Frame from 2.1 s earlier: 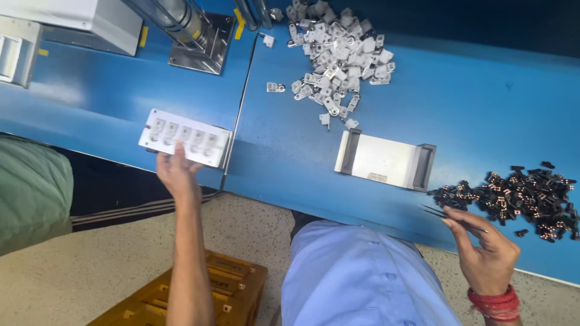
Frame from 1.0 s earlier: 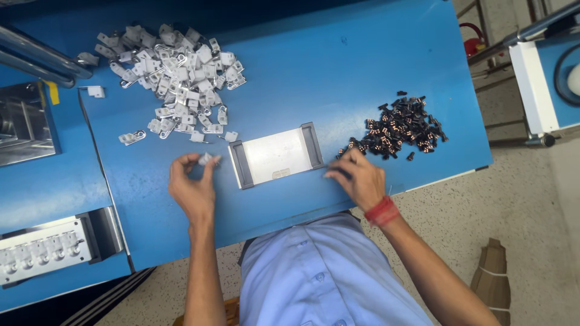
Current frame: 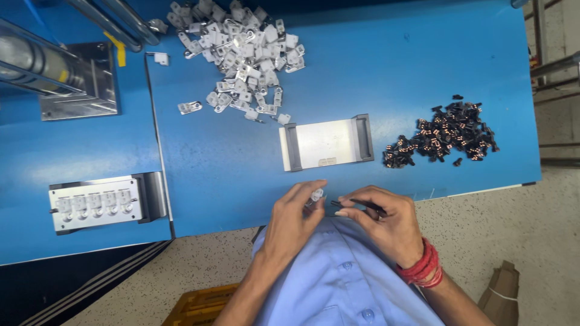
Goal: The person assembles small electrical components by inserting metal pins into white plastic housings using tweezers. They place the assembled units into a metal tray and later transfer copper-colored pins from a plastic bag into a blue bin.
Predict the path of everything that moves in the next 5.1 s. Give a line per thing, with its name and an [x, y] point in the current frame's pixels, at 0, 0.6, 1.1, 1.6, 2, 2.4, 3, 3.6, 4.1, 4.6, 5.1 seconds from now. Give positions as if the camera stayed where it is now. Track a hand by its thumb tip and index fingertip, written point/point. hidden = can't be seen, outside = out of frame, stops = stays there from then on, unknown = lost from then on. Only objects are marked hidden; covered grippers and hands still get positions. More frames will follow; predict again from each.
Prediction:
black tweezers: [361, 206] [364, 227] [372, 204] [394, 182] [362, 219] [357, 199] [353, 224] [361, 218] [382, 192] [367, 192] [371, 210]
white plastic housing: [314, 196] [319, 203] [330, 188] [312, 199] stops
white plastic housing: [189, 107] [189, 107] [189, 107] [193, 108] [306, 198] [326, 212] [315, 210] [296, 209] [297, 200] stops
white plastic housing: [284, 119] [284, 119] [284, 119] [284, 119] [284, 119] [284, 119] [284, 119] [284, 119] [284, 119] [307, 174] [332, 202]
left hand: [321, 205]/[324, 183] [324, 208]/[327, 190] [317, 200]/[325, 184] [203, 115]/[184, 98] [303, 192]/[300, 185] [338, 220]/[340, 198] [325, 216]/[332, 199] [297, 206]/[301, 192] [266, 144]/[272, 123] [314, 180]/[308, 157] [336, 203]/[341, 185]
right hand: [343, 215]/[346, 201] [362, 230]/[362, 223] [368, 203]/[366, 198] [377, 184]/[385, 175] [341, 232]/[346, 218] [334, 212]/[344, 203] [348, 231]/[346, 220] [355, 218]/[350, 208] [369, 191]/[375, 185] [356, 202]/[353, 205] [360, 209]/[360, 203]

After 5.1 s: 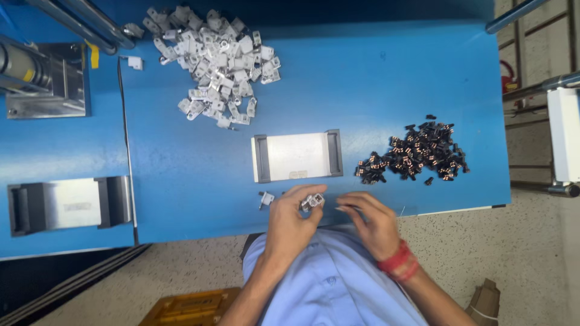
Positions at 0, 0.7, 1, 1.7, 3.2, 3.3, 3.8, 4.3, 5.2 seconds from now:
black tweezers: [353, 209] [347, 216] [379, 205] [356, 206] [373, 189] [375, 191] [364, 199] [363, 191] [331, 203]
white plastic housing: [313, 201] [315, 200] [264, 192] [267, 197] stops
white plastic housing: [224, 122] [224, 122] [224, 122] [243, 131] [259, 194] stops
white plastic housing: hidden hidden hidden hidden [220, 119] [220, 119] [248, 165] [271, 197] [305, 210]
left hand: [319, 203]/[323, 184] [319, 209]/[327, 190] [268, 197]/[268, 179] [251, 132]/[238, 117] [248, 190]/[241, 175] [242, 171]/[233, 159] [245, 177]/[241, 151] [272, 207]/[270, 184] [313, 214]/[318, 197]
right hand: [343, 208]/[343, 202] [340, 218]/[338, 209] [365, 196]/[360, 188] [341, 208]/[338, 205] [361, 187]/[366, 174] [362, 190]/[369, 177] [348, 197]/[350, 191] [349, 192]/[351, 185] [320, 209]/[322, 197]

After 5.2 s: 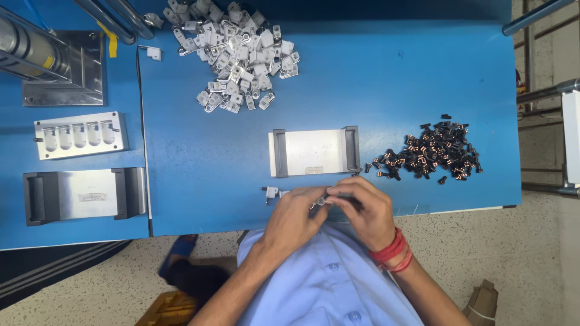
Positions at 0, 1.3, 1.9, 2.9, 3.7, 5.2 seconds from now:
five-slot metal tray: [80, 136] [80, 136] [80, 136] [80, 136] [194, 151] [187, 149]
black tweezers: [344, 197] [355, 149] [254, 154] [271, 183] [281, 198] [261, 200]
white plastic housing: [300, 191] [300, 191] [300, 191] [300, 191] [285, 186] [220, 148]
white plastic housing: [287, 192] [287, 192] [287, 192] [287, 192] [287, 192] [258, 192]
white plastic housing: [319, 202] [223, 180] [167, 185] [231, 186] [231, 186] [156, 148]
metal tray holder with black ends: [314, 152] [302, 151] [211, 149] [216, 155] stops
left hand: [327, 207]/[332, 189] [232, 182]/[230, 165] [160, 190]/[159, 172] [137, 171]/[126, 148] [208, 182]/[204, 128] [158, 159]/[142, 129]
right hand: [333, 202]/[336, 190] [334, 156]/[357, 142] [227, 161]/[251, 153] [253, 206]/[261, 169] [261, 198]/[271, 186] [243, 204]/[250, 189]

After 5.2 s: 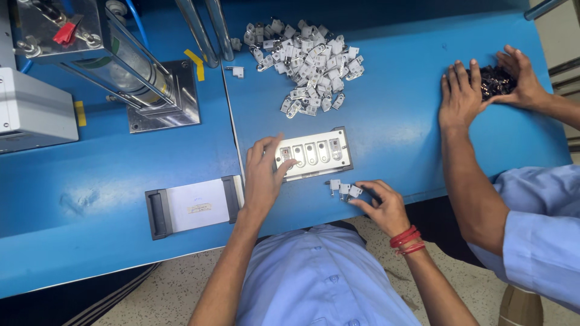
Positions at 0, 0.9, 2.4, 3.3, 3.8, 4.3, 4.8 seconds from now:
five-slot metal tray: [311, 154] [311, 154] [247, 186] hidden hidden hidden hidden
black tweezers: [372, 194] [367, 184] [365, 195] [301, 166] [272, 153] [271, 148] [262, 141]
white plastic housing: [335, 149] [335, 149] [279, 194] hidden hidden hidden hidden
white plastic housing: [355, 191] [328, 151] [262, 191] hidden hidden hidden hidden
white plastic housing: [344, 189] [344, 189] [250, 184] hidden hidden hidden hidden
white plastic housing: [334, 185] [301, 172] [231, 184] hidden hidden hidden hidden
white plastic housing: [286, 155] [290, 155] [209, 187] hidden hidden hidden hidden
left hand: [294, 164]/[279, 138] [311, 177]/[307, 164] [236, 203]/[237, 189] [230, 178]/[228, 173] [271, 146]/[255, 137] [274, 163]/[258, 152] [263, 157]/[248, 148]
right hand: [354, 201]/[358, 186] [351, 187]/[349, 172] [353, 195]/[356, 186] [310, 243]/[302, 235] [406, 223]/[409, 203] [421, 181]/[427, 167] [423, 177]/[424, 170]

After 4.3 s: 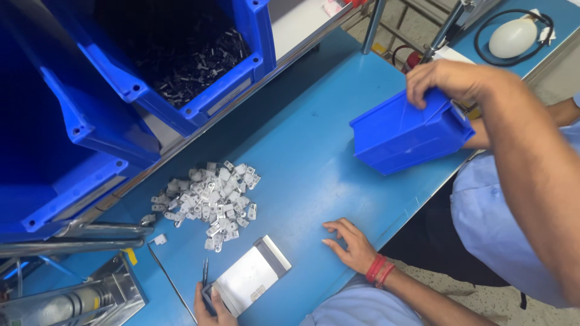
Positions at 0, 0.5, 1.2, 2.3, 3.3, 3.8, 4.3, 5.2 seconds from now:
black tweezers: [206, 276] [197, 274] [211, 273] outside hidden hidden hidden hidden
yellow plastic crate: hidden hidden hidden hidden outside [292, 319] [320, 318] outside
left hand: [213, 289]/[196, 287] [201, 290]/[188, 288] [228, 293]/[210, 288] outside outside [300, 318]/outside [332, 319]/outside outside
right hand: [325, 241]/[324, 226] [326, 236]/[324, 228] [349, 229]/[346, 223] outside outside unknown

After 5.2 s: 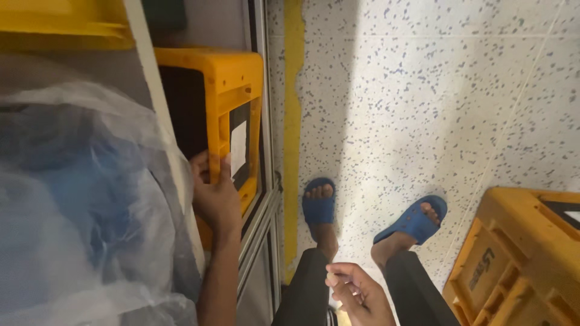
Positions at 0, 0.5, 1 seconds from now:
yellow plastic crate: [210, 140] [283, 94] [265, 105]
left hand: [225, 157]/[211, 153] [332, 112]/[319, 94] [239, 118]/[212, 124]
right hand: [335, 279]/[332, 268] [343, 270]/[339, 262] [355, 253]/[348, 245]

